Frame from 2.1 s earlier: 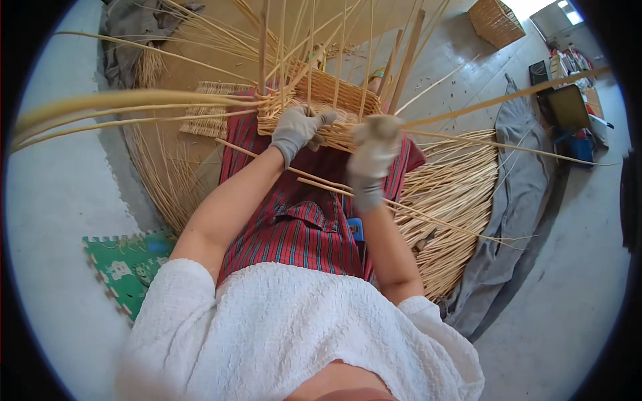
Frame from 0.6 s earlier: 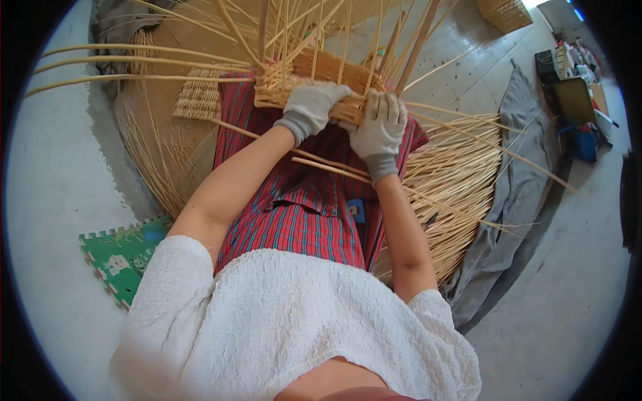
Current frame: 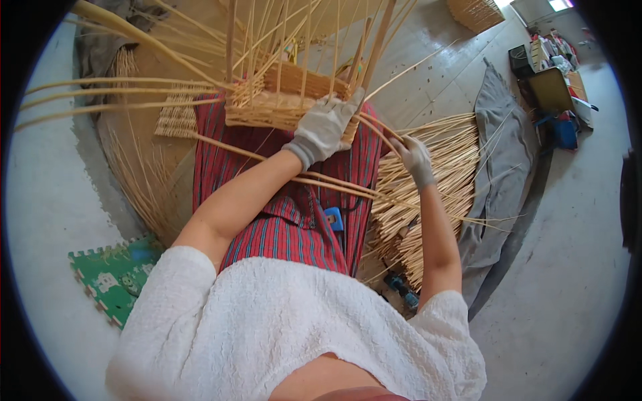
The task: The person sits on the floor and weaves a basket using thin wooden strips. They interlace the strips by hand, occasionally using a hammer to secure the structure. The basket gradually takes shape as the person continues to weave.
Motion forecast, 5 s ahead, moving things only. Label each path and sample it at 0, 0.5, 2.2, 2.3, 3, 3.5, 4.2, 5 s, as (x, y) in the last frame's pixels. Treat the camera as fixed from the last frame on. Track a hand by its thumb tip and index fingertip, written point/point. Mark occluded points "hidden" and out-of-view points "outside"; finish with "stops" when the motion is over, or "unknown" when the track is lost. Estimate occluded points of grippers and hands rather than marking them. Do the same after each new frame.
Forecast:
rectangular wicker basket: (291, 97) (285, 100) (298, 104) (298, 101) (298, 93) (300, 103) (302, 104) (308, 97)
thin willow strip: (341, 182) (341, 182) (410, 128) (410, 121) (399, 130) (392, 184) (400, 192) (441, 173)
left hand: (349, 145)/(358, 91) (342, 102)/(337, 90) (232, 129)/(234, 127) (228, 120)/(227, 114) (234, 106)/(233, 108) (233, 109)/(231, 106) (234, 109)/(228, 107) (271, 128)/(266, 107)
right hand: (392, 141)/(400, 139) (342, 67)/(352, 39) (367, 123)/(373, 112) (373, 115)/(379, 107) (357, 113)/(361, 106) (341, 140)/(340, 137) (332, 142)/(333, 140) (334, 130)/(343, 127)

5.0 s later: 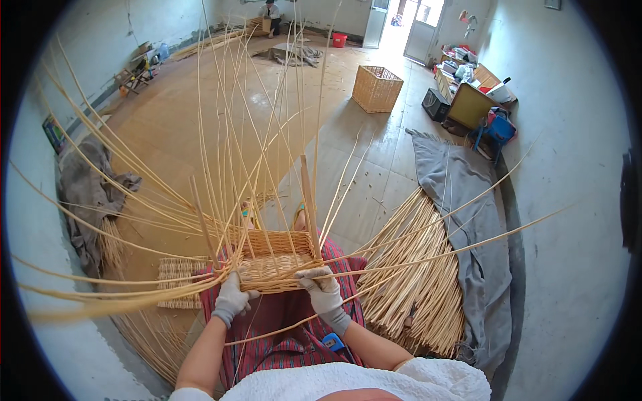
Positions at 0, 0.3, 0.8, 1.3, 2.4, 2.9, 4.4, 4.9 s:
rectangular wicker basket: (275, 261) (272, 262) (266, 268) (273, 262) (275, 266) (273, 260) (273, 274) (273, 274)
thin willow strip: (401, 266) (331, 259) (244, 197) (388, 190) (373, 241) (354, 255) stops
thin willow strip: (313, 317) (313, 317) (313, 317) (313, 317) (313, 317) (313, 317) (316, 326) (291, 375)
left hand: (257, 293)/(246, 277) (252, 281)/(248, 283) (246, 274)/(246, 281) (248, 269)/(240, 275) (265, 266)/(257, 249) (263, 290)/(265, 267) (188, 320)/(184, 310) (188, 311)/(196, 306)
right hand: (304, 279)/(309, 275) (298, 262)/(301, 258) (254, 227)/(255, 195) (311, 255)/(307, 250) (316, 282)/(317, 273) (278, 289)/(273, 265) (260, 326)/(247, 322) (212, 379)/(208, 380)

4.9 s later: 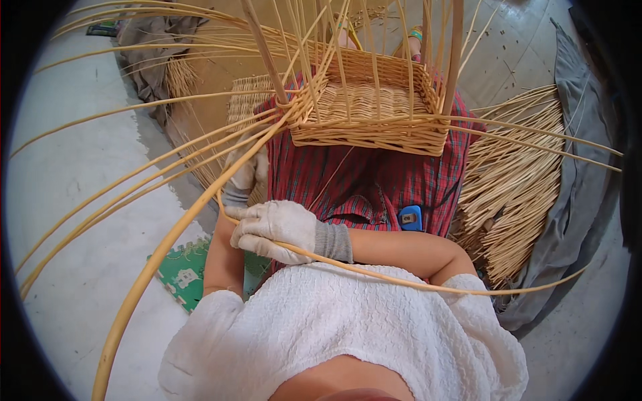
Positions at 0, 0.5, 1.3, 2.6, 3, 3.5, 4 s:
thin willow strip: (346, 267) (355, 245) (330, 238) (414, 130) (336, 204) (278, 19) (294, 39)
left hand: (248, 140)/(261, 133) (255, 137)/(279, 136) (320, 145)/(303, 124) (335, 141)/(320, 108) (334, 140)/(318, 109) (334, 123)/(319, 107) (337, 119)/(314, 105)
right hand: (245, 246)/(243, 242) (235, 230)/(243, 220) (298, 238)/(299, 229) (386, 131)/(398, 139) (353, 168)/(356, 169) (321, 54)/(307, 14) (343, 65)/(347, 46)

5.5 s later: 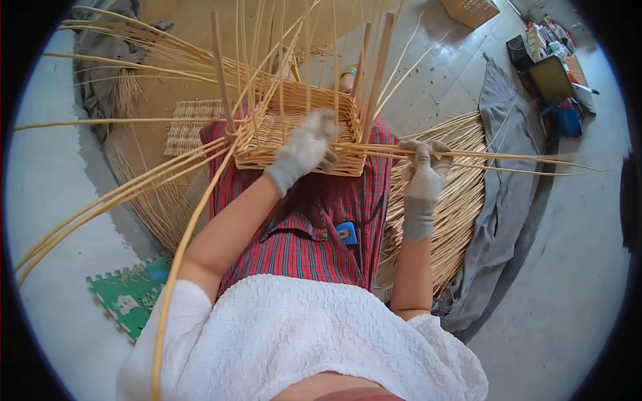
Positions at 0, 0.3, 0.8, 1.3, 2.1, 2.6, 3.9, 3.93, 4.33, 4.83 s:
rectangular wicker basket: (301, 130) (306, 127) (307, 130) (307, 128) (359, 100) (318, 100) (321, 125) (320, 126) (321, 125) (314, 130)
thin willow strip: (441, 153) (390, 64) hidden hidden hidden hidden hidden hidden hidden hidden
thin willow strip: hidden hidden hidden hidden hidden hidden (284, 75) (283, 78) (269, 67) (259, 33)
left hand: (328, 128)/(330, 127) (351, 137)/(344, 148) (279, 153)/(273, 144) (237, 139)/(223, 124) (322, 85)/(313, 71) (258, 93)/(248, 73) (251, 162)/(244, 138) stops
right hand: (422, 142)/(426, 140) (373, 76)/(386, 45) (352, 170)/(356, 128) (357, 175)/(356, 137) (394, 114)/(412, 104) (359, 121)/(387, 98) (253, 80)/(298, 80) (253, 82)/(298, 81) (252, 79)/(260, 78) (246, 39)/(255, 50)

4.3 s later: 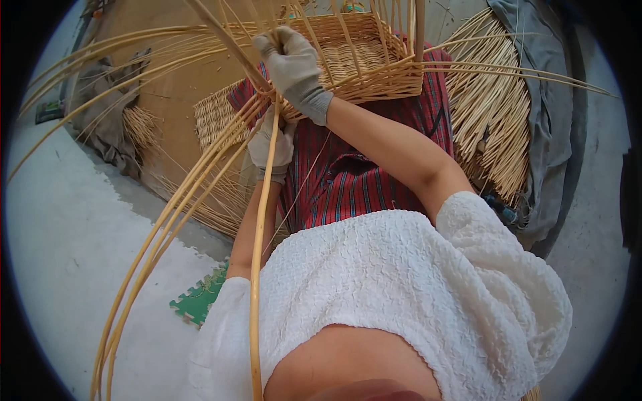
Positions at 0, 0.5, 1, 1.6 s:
rectangular wicker basket: (346, 60) (342, 67) (343, 62) (332, 63)
thin willow strip: (268, 25) (239, 0) (261, 35) (440, 49)
left hand: (292, 121)/(275, 107) (294, 120)/(276, 102) (302, 123)/(285, 107) (322, 87)/(321, 89)
right hand: (257, 42)/(264, 39) (230, 10)/(245, 16) (273, 62)/(272, 73) (381, 68)/(384, 59)

